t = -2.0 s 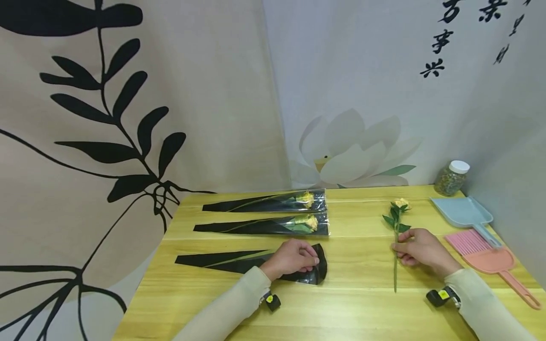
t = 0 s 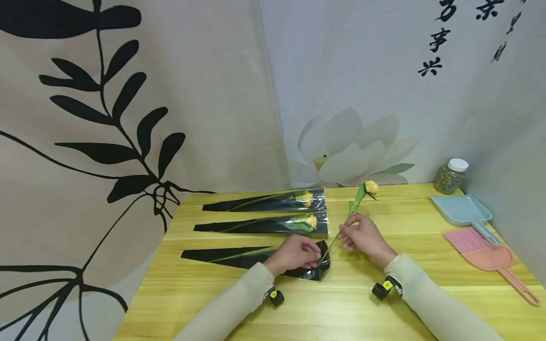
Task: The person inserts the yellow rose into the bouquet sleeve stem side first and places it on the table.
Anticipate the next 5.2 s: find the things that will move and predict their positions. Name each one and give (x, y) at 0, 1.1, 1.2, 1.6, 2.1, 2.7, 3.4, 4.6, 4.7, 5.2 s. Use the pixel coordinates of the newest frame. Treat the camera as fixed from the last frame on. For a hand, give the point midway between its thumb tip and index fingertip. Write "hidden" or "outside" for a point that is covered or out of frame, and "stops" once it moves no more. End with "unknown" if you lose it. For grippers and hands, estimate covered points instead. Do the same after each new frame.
yellow rose with stem: (353, 208) (360, 211) (360, 212) (360, 218) (354, 219) (357, 216) (357, 223) (351, 226) (350, 227) (343, 235)
left hand: (316, 255) (317, 244) (317, 243) (320, 240) (320, 238) (320, 241) (319, 239) stops
right hand: (337, 226) (335, 227) (334, 229) (331, 234) (330, 232) (339, 223) (337, 230) (333, 231) (332, 233) (325, 239)

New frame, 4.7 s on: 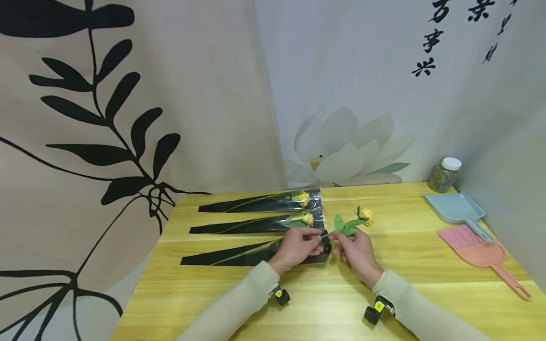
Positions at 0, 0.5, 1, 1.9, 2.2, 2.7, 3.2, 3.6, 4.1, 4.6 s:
yellow rose with stem: (347, 226) (340, 234) (334, 233) (333, 233) (334, 233) (333, 236) (331, 237) (329, 236) stops
right hand: (329, 233) (322, 239) (317, 238) (330, 226) (329, 225) (327, 230) (324, 231) (320, 234) (323, 233) (330, 229)

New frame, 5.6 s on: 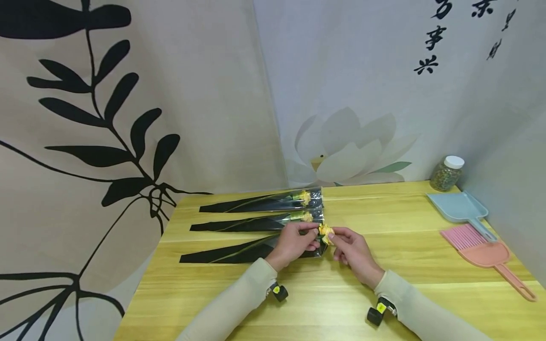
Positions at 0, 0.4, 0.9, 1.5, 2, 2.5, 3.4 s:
yellow rose with stem: (324, 234) (323, 234) (322, 237) hidden hidden hidden (308, 244)
left hand: (315, 228) (314, 229) (315, 229) (321, 232) (322, 233) (322, 231) (297, 239)
right hand: (324, 232) (322, 233) (319, 237) (314, 242) (314, 242) (322, 239) (318, 237)

